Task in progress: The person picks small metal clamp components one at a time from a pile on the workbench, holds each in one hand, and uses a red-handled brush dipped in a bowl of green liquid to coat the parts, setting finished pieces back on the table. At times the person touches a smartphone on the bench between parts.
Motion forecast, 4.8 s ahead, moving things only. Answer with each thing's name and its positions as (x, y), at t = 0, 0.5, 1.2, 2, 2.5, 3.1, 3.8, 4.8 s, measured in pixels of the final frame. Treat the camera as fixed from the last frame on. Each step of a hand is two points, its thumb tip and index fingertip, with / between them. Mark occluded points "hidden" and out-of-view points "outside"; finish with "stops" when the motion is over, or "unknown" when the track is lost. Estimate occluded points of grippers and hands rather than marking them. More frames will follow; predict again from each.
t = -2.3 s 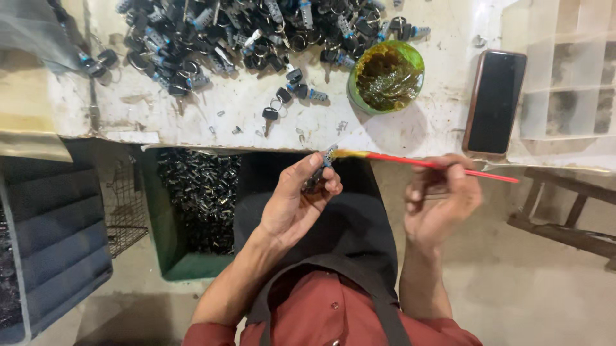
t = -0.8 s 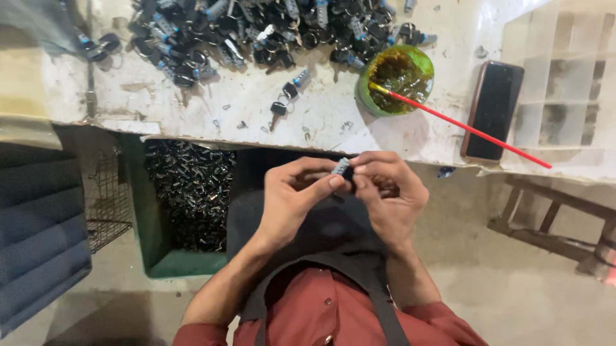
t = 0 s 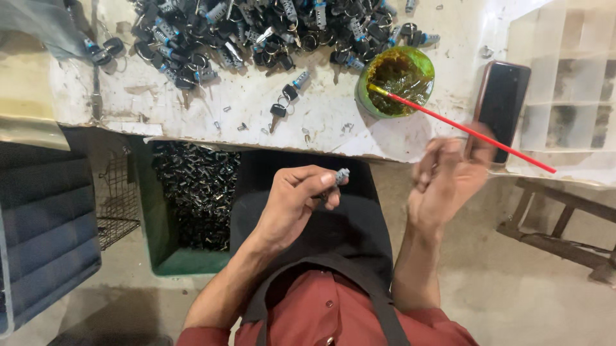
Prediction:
red-handled brush: (462, 128) (432, 174) (464, 121) (464, 121) (464, 121) (427, 173) (462, 113) (462, 113)
lock cylinder with black keys: (336, 182) (329, 166) hidden hidden hidden hidden hidden hidden
lock cylinder with black keys: (290, 93) (290, 93) (290, 93) (345, 180) (342, 177) (333, 169) hidden hidden
left hand: (330, 177)/(343, 182) (323, 161)/(336, 167) (287, 120)/(272, 95) (345, 187)/(341, 169) (340, 182)/(335, 168) (336, 172)/(329, 156) (263, 75)/(255, 46) (316, 166)/(316, 145)
right hand: (440, 142)/(441, 134) (466, 173)/(445, 173) (337, 167)/(345, 137) (362, 172)/(365, 167) (402, 149)/(420, 141) (465, 177)/(445, 173) (364, 157)/(371, 143) (366, 140)/(366, 133)

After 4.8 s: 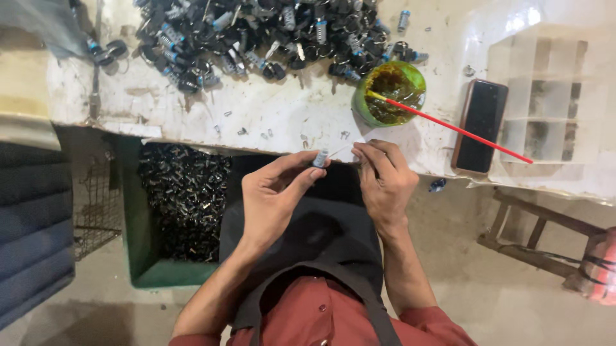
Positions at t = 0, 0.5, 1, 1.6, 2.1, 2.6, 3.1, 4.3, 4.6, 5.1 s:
red-handled brush: (449, 126) (449, 126) (449, 126) (458, 142) (459, 167) (408, 89) stops
lock cylinder with black keys: (319, 161) (326, 167) (343, 178) (329, 173) (321, 168) hidden hidden hidden hidden hidden
lock cylinder with black keys: hidden hidden hidden hidden hidden hidden (248, 106) (333, 150) (333, 149) (340, 150)
left hand: (312, 173)/(313, 153) (328, 179)/(324, 155) (337, 190)/(337, 171) (331, 182)/(327, 158) (316, 177)/(310, 156) (243, 98)/(252, 62) (249, 104)/(234, 90) (320, 147)/(332, 155) (321, 149)/(332, 156) (326, 166)/(332, 166)
right hand: (359, 150)/(360, 143) (362, 151)/(366, 150) (357, 178)/(360, 173) (465, 145)/(451, 135) (479, 176)/(456, 167) (337, 169)/(346, 143) (344, 143)/(347, 134) (351, 123)/(353, 118) (342, 125)/(338, 120) (341, 137)/(336, 132)

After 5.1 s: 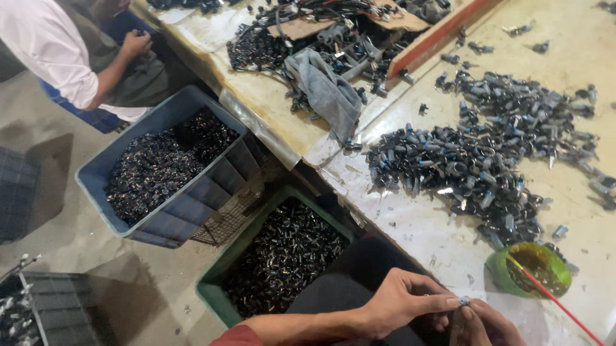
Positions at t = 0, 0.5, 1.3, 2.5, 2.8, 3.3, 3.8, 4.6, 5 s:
red-handled brush: (552, 297) (552, 297) outside outside outside outside outside outside outside
lock cylinder with black keys: (460, 303) (462, 332) (449, 298) hidden hidden hidden hidden hidden hidden
lock cylinder with black keys: hidden hidden hidden (411, 214) (411, 246) (460, 325) (465, 329) (452, 291) (457, 291)
left hand: (449, 299)/(452, 305) (451, 331)/(461, 318) (444, 306)/(448, 287) (408, 228)/(425, 213) (416, 255)/(419, 239) (455, 331)/(464, 306) (457, 334)/(468, 314) (450, 297)/(456, 278) (455, 300)/(462, 278)
right hand: (462, 298)/(458, 292) outside/(533, 342) outside (456, 321)/(476, 304) (484, 322)/(491, 317) (469, 335)/(480, 334) (468, 342)/(480, 344) outside outside

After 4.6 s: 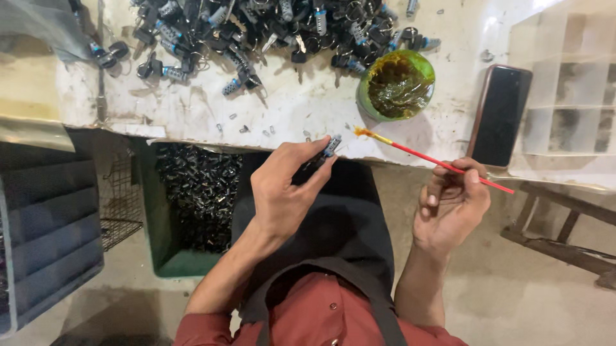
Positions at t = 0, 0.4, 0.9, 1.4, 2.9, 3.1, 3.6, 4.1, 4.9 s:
red-handled brush: (435, 161) (431, 165) (446, 156) (463, 120) (463, 120) (463, 120) (467, 161) (439, 169) (463, 132)
lock cylinder with black keys: (242, 85) (242, 85) (242, 85) (242, 85) (354, 183) (345, 175) (331, 154) (335, 159) hidden
left hand: (328, 159)/(322, 137) (333, 159)/(326, 136) (333, 164)/(326, 141) (228, 132)/(210, 111) (350, 187)/(348, 172) (339, 180)/(340, 156) (331, 161)/(327, 137) (343, 167)/(336, 141) (188, 117)/(184, 92)
right hand: (480, 174)/(461, 165) (475, 174)/(456, 168) (494, 168)/(473, 164) (405, 144)/(402, 142) (357, 185)/(368, 178) (436, 152)/(425, 145) (505, 181)/(492, 168) (485, 182)/(471, 174) (407, 140)/(406, 138)

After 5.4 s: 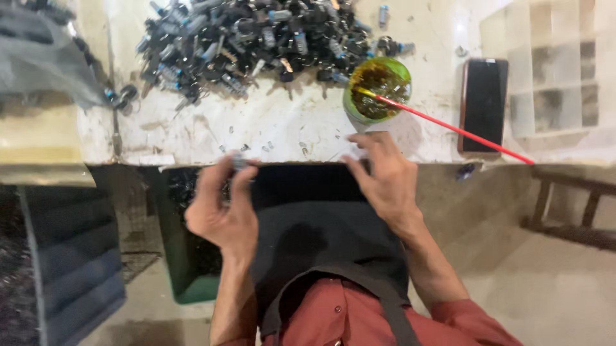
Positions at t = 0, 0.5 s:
lock cylinder with black keys: (236, 164) (327, 180)
left hand: (243, 161)/(234, 152) (332, 187)/(321, 169)
right hand: (345, 158)/(350, 136) (353, 179)/(353, 171)

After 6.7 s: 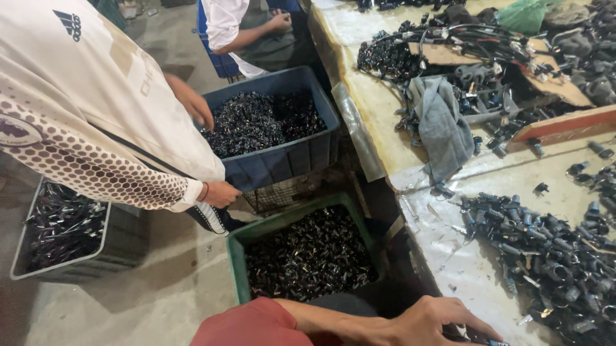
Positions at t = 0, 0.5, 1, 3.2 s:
left hand: outside/(487, 339) outside/(484, 335) outside (477, 235)/(483, 226)

